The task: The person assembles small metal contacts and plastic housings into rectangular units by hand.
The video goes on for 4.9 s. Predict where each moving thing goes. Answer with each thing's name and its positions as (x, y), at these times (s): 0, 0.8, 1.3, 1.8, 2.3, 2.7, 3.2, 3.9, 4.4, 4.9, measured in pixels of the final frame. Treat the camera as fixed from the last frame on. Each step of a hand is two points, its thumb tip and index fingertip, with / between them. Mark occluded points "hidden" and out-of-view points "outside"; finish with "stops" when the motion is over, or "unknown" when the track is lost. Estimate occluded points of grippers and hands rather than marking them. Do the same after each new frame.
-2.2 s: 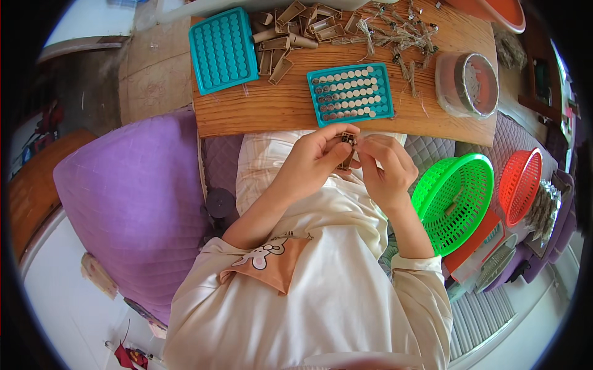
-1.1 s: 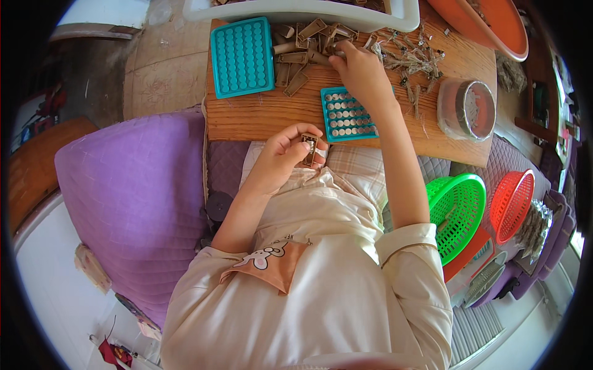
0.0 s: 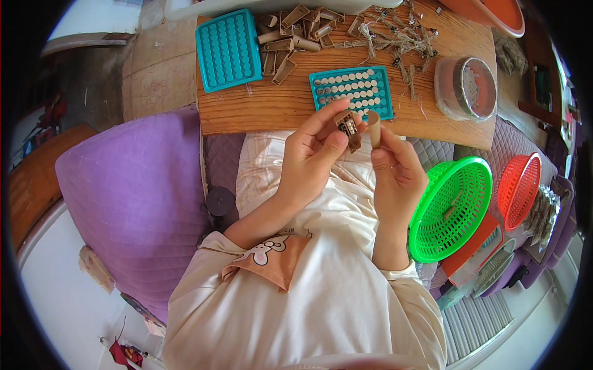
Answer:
brown plastic battery housing half: (349, 131) (383, 164) (372, 143) (346, 114) (367, 129) (364, 140) (363, 151) (373, 154) (383, 162) (391, 171)
brown plastic housing cover: (374, 129) (393, 164) (385, 144) (362, 117) (381, 129) (374, 142) (369, 154) (379, 155) (387, 163) (393, 170)
left hand: (344, 132)/(346, 103) (395, 173)/(394, 142) (392, 168)/(391, 143) (342, 110)/(364, 108) (357, 120)/(373, 106) (351, 119)/(375, 119) (360, 139)/(377, 131) (377, 139)/(388, 135) (381, 156)/(387, 157) (379, 165)/(381, 157)
right hand: (371, 151)/(380, 129) (362, 159)/(368, 139) (352, 157)/(359, 148) (468, 72)/(468, 66) (479, 83)/(476, 78) (425, 128)/(422, 118) (390, 151)/(389, 140) (391, 148)/(394, 143) (384, 173)/(391, 153) (387, 179)/(403, 164)

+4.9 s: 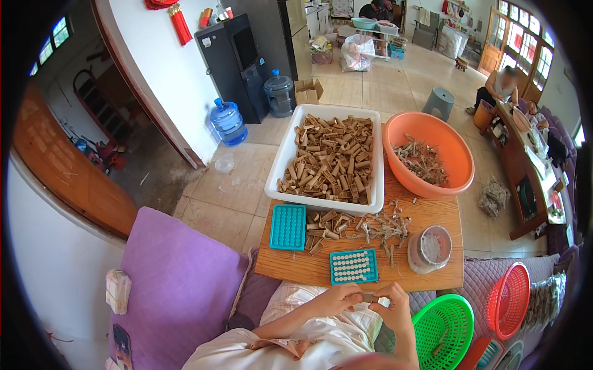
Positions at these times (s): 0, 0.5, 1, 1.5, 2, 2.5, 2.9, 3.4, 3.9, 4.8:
brown plastic battery housing half: (369, 299) (376, 285) (448, 327) (436, 338) (425, 348) stops
brown plastic housing cover: (370, 297) (377, 284) (449, 326) (437, 337) (425, 348) stops
LED cord with metal contacts: hidden hidden hidden hidden (385, 236) (365, 262) (351, 278) (346, 289) (345, 288) (394, 263)
left hand: (362, 297)/(365, 296) (370, 289)/(366, 281) (360, 258)/(360, 247) (378, 235)/(375, 227) (385, 238)/(388, 233) (362, 267)/(368, 255) (349, 282)/(349, 274) (346, 294)/(346, 285) (343, 293)/(346, 279) (351, 189)/(348, 179)
right hand: (368, 306)/(376, 295) (377, 289)/(378, 278) (447, 330)/(451, 325) (442, 317)/(447, 310) (427, 302)/(430, 295) (368, 268)/(379, 251) (373, 288)/(369, 278) (350, 295)/(349, 280) (347, 292)/(349, 283) (392, 267)/(398, 261)

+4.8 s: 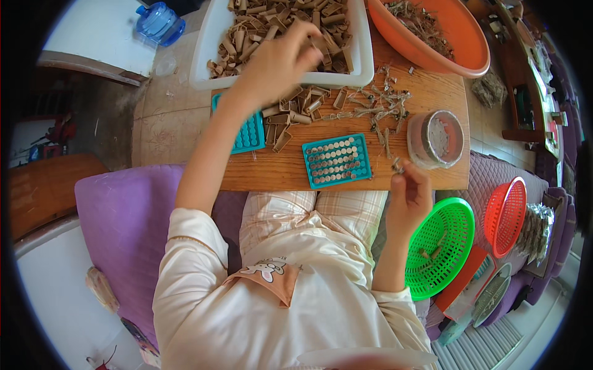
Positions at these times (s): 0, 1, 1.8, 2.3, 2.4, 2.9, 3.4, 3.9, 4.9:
LED cord with metal contacts: (397, 167) (336, 184) (317, 195) (319, 191) (314, 191) (314, 203) (321, 198) (334, 214) (309, 202)
brown plastic battery housing half: (318, 44) (322, 176) (311, 191) (317, 183) (311, 186) (314, 201) (321, 198) (335, 214) (309, 202)
left hand: (319, 54)/(313, 39) (333, 203)/(326, 156) (310, 207)/(307, 167) (296, 176)/(315, 163) (294, 182)/(311, 166) (312, 205)/(312, 181) (326, 202)/(327, 187) (341, 222)/(342, 206) (314, 208)/(314, 191)
right hand: (395, 174)/(404, 164) (335, 191)/(345, 184) (327, 203)/(346, 180) (333, 199)/(347, 170) (331, 201)/(343, 174) (320, 217)/(321, 189) (321, 205)/(323, 188) (333, 220)/(335, 207) (306, 206)/(308, 193)

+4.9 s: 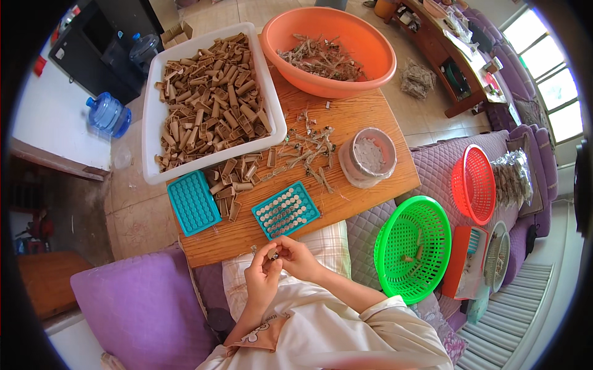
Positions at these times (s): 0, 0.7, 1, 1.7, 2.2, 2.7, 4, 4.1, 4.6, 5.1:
brown plastic battery housing half: (272, 255) (256, 236) (264, 238) (271, 244) (270, 244) (274, 247) (272, 237) (271, 238) (268, 243) (247, 257)
left hand: (279, 259)/(273, 245) (255, 237)/(254, 218) (264, 239)/(264, 221) (271, 239)/(274, 229) (270, 241)/(274, 229) (275, 241)/(280, 231) (274, 241)/(274, 228) (275, 241)/(275, 229) (275, 245)/(274, 235) (249, 253)/(255, 245)
right hand: (273, 260)/(270, 248) (297, 191)/(294, 183) (297, 190)/(294, 186) (295, 215)/(291, 206) (300, 202)/(297, 197) (288, 236)/(286, 231) (280, 233)/(278, 229) (279, 234)/(278, 230) (278, 238)/(273, 233) (250, 201)/(246, 186)

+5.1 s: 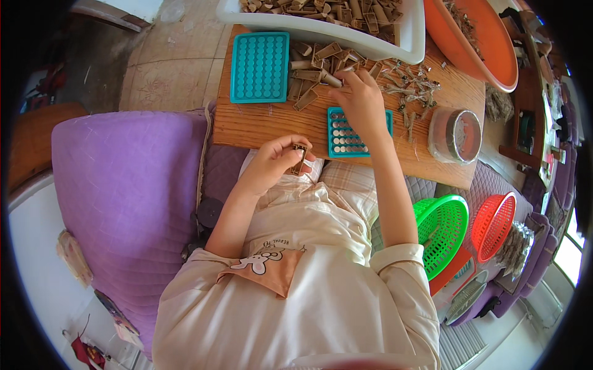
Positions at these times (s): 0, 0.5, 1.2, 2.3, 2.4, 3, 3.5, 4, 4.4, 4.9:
LED cord with metal contacts: hidden hidden hidden hidden hidden (329, 132) (336, 162) (341, 190) (345, 212) (337, 210)
brown plastic battery housing half: (296, 159) (307, 142) (334, 134) (348, 145) (350, 145) (341, 153) (310, 137) (344, 149) (360, 168) (360, 173)
brown plastic housing cover: (332, 80) (351, 68) (356, 137) (362, 151) (364, 150) (352, 154) (320, 141) (352, 150) (366, 169) (365, 175)
left hand: (303, 155)/(313, 149) (309, 137)/(313, 126) (332, 137)/(334, 111) (355, 159)/(354, 132) (357, 158)/(357, 131) (359, 164)/(360, 149) (312, 128)/(332, 125) (346, 145)/(358, 136) (354, 151)/(374, 154) (356, 156)/(375, 160)
right hand: (329, 99)/(334, 81) (345, 78)/(351, 69) (352, 154)/(357, 135) (359, 166)/(368, 150) (359, 167)/(369, 152) (337, 173)/(342, 158) (458, 130)/(459, 126) (465, 122)/(465, 120) (384, 157)/(387, 151) (386, 169)/(388, 166)

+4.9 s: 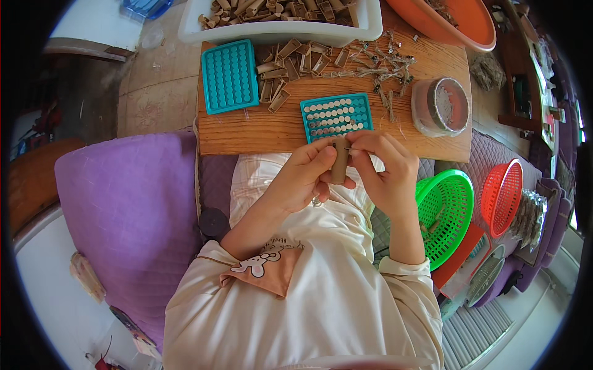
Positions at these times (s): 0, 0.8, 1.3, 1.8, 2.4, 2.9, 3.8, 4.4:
brown plastic battery housing half: (338, 161) (340, 167) (472, 211) (429, 205) stops
brown plastic housing cover: (342, 161) (344, 167) (473, 211) (429, 205) stops
LED cord with metal contacts: hidden hidden hidden (396, 71) (388, 71) hidden hidden (404, 193)
left hand: (326, 143)/(350, 144) (341, 154)/(356, 151) (378, 98)/(369, 85) (395, 79)/(389, 67) (389, 72)/(388, 71) (383, 97)/(385, 73) (373, 140)/(374, 138) (387, 206)/(403, 200)
right hand: (360, 151)/(360, 148) (360, 159)/(357, 148) (467, 202)/(468, 205) (448, 211)/(457, 209) (449, 195)/(453, 191) (444, 188)/(447, 183) (441, 185)/(440, 179) (405, 190)/(409, 174)

